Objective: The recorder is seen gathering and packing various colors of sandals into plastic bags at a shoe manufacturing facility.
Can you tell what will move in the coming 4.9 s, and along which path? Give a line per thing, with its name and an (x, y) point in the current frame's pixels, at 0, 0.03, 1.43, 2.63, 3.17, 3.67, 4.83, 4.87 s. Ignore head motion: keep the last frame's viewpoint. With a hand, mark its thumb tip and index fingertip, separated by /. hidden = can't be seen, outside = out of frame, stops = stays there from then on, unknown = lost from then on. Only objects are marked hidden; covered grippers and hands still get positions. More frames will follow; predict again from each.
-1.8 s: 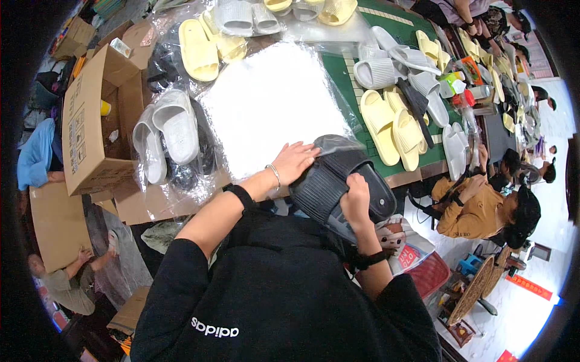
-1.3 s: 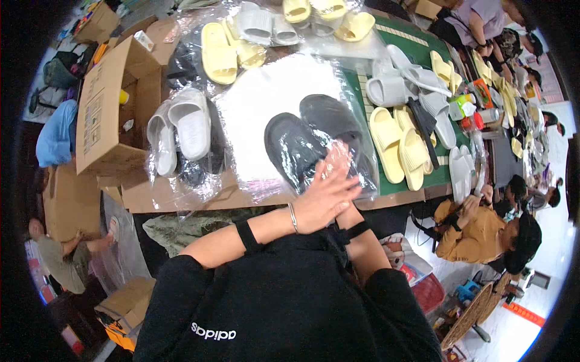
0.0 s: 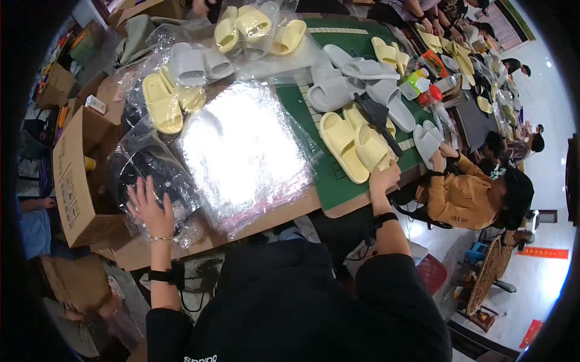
clear plastic bag: (156, 181) (152, 181) (149, 192) stops
pair of black sandals: (377, 118) (377, 118) (306, 164) (302, 161) (316, 232) (299, 209) (231, 150) (212, 153)
clear plastic bag: (246, 154) (246, 154) (246, 154) (246, 154) (235, 156) (228, 161) (221, 168) (208, 171)
left hand: (160, 196)/(144, 180) (169, 196)/(156, 178) (243, 216)/(239, 195) (240, 210)/(238, 195) (251, 189)/(251, 178) (252, 198)/(259, 188) (283, 240)/(286, 212) (277, 238)/(277, 207)
right hand: (375, 160)/(386, 156) (380, 160)/(392, 156) (317, 176)/(319, 162) (310, 168)/(313, 152) (329, 229)/(328, 215) (312, 218)/(311, 209) (239, 150)/(241, 142) (235, 148)/(234, 144)

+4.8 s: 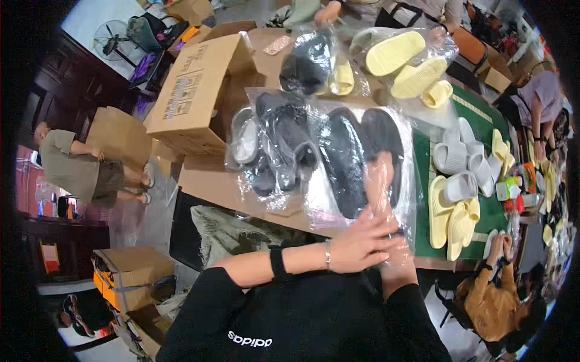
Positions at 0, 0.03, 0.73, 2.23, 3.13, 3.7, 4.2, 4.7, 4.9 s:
pair of black sandals: (364, 158) (347, 150) (278, 124) stops
clear plastic bag: (361, 167) (349, 163) (276, 133) stops
pair of light gray sandals: (455, 172) (455, 172) (455, 172) (397, 191) (415, 249) (385, 254) (412, 224) (386, 242) (398, 223)
left hand: (385, 251)/(398, 231) (384, 247)/(396, 223) (270, 144)/(267, 121) (326, 220)/(336, 199) (344, 205)/(350, 195) (339, 209)/(349, 191) (341, 200)/(351, 194) (370, 191)/(374, 185) (377, 192)/(383, 183)
right hand: (371, 162)/(374, 157) (368, 159)/(369, 155) (455, 208)/(458, 205) (406, 199)/(415, 187) (417, 257)/(422, 248) (386, 267)/(399, 251) (402, 220)/(402, 215) (394, 249)/(403, 234) (407, 235)/(413, 229)

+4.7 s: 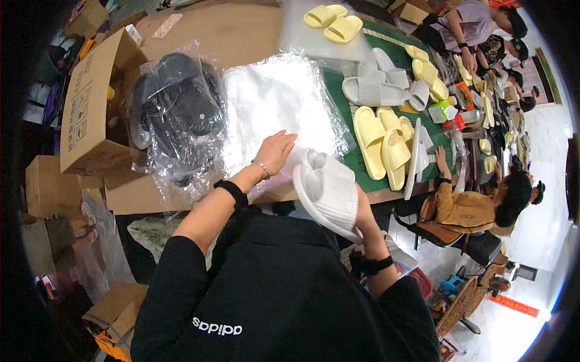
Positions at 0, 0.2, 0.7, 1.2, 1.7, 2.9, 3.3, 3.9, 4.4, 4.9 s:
pair of light gray sandals: (326, 193) (333, 170) (306, 128) (176, 67) (166, 90) (234, 140) stops
clear plastic bag: (283, 118) (279, 119) (281, 120) (140, 111) (169, 102) (230, 124) stops
pair of light gray sandals: (418, 157) (418, 157) (418, 157) (418, 157) (418, 157) (371, 118) (340, 120) (325, 131) (368, 175) (338, 185)
left hand: (293, 144)/(295, 137) (300, 144)/(304, 133) (324, 184)/(337, 162) (219, 166)/(209, 123) (172, 115)/(154, 95) (235, 151)/(248, 132) (256, 173)/(260, 153) (258, 171)/(262, 152) (278, 152)/(280, 141) (294, 160)/(299, 147)
right hand: (337, 198)/(342, 179) (346, 179)/(351, 171) (329, 139)/(331, 139) (204, 95)/(208, 85) (342, 149)/(343, 144) (330, 159)/(341, 150) (358, 124)/(364, 112) (327, 138)/(329, 132) (378, 177)/(382, 160) (339, 190)/(340, 183)

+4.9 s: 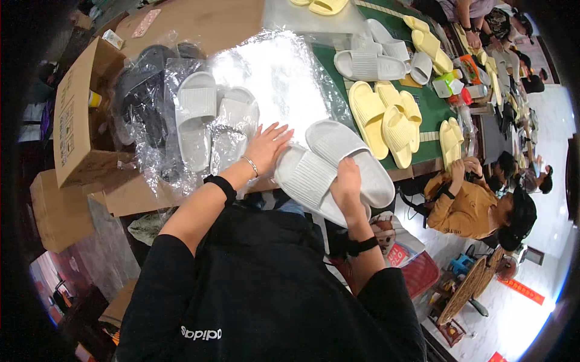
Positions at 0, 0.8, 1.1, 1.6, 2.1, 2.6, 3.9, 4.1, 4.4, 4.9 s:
pair of light gray sandals: (216, 125) (216, 125) (216, 125) (216, 125) (216, 125) (216, 125) (223, 126) (234, 133) (231, 116) (241, 113)
clear plastic bag: (213, 131) (213, 131) (213, 131) (213, 131) (213, 131) (213, 131) (218, 135) (227, 142) (225, 127) (227, 127)
pair of light gray sandals: (333, 172) (328, 141) (343, 123) (332, 116) (337, 119) (343, 104) (271, 88) (263, 104) (252, 102) (223, 101)
clear plastic bag: (276, 95) (312, 95) (334, 84) (332, 81) (337, 94) (326, 82) (279, 86) (271, 100) (270, 94) (254, 98)
left hand: (286, 145)/(291, 131) (336, 161)/(350, 145) (329, 149)/(341, 127) (318, 137)/(302, 102) (293, 158)/(301, 135) (309, 172)/(322, 152) (211, 139)/(184, 133) (221, 140)/(207, 142) (220, 123)/(216, 122) (235, 127)/(211, 134)
right hand: (336, 175)/(337, 167) (337, 144)/(342, 132) (358, 130)/(361, 123) (350, 125)/(353, 114) (338, 130)/(348, 119) (324, 115)/(332, 105) (287, 95)/(291, 89) (290, 116)/(290, 108) (269, 122)/(279, 108) (255, 157)/(260, 128)

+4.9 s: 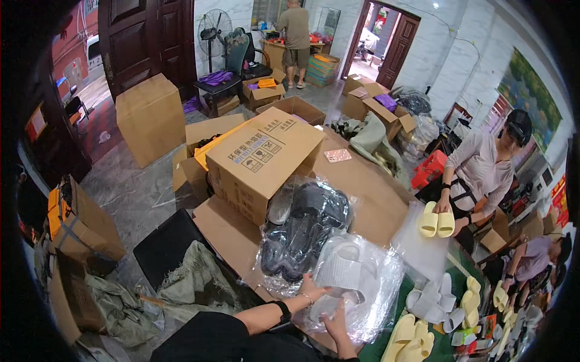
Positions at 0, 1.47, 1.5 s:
pair of light gray sandals: (337, 282) (226, 335) (226, 337)
clear plastic bag: (335, 288) (222, 332) (221, 334)
pair of light gray sandals: (352, 276) (226, 329) (226, 332)
clear plastic bag: (360, 285) (223, 321) (222, 323)
left hand: (332, 289)/(310, 275) (215, 342)/(223, 338) (212, 344)/(222, 340)
right hand: (323, 314)/(340, 301) (250, 336)/(248, 331) (248, 337)/(247, 331)

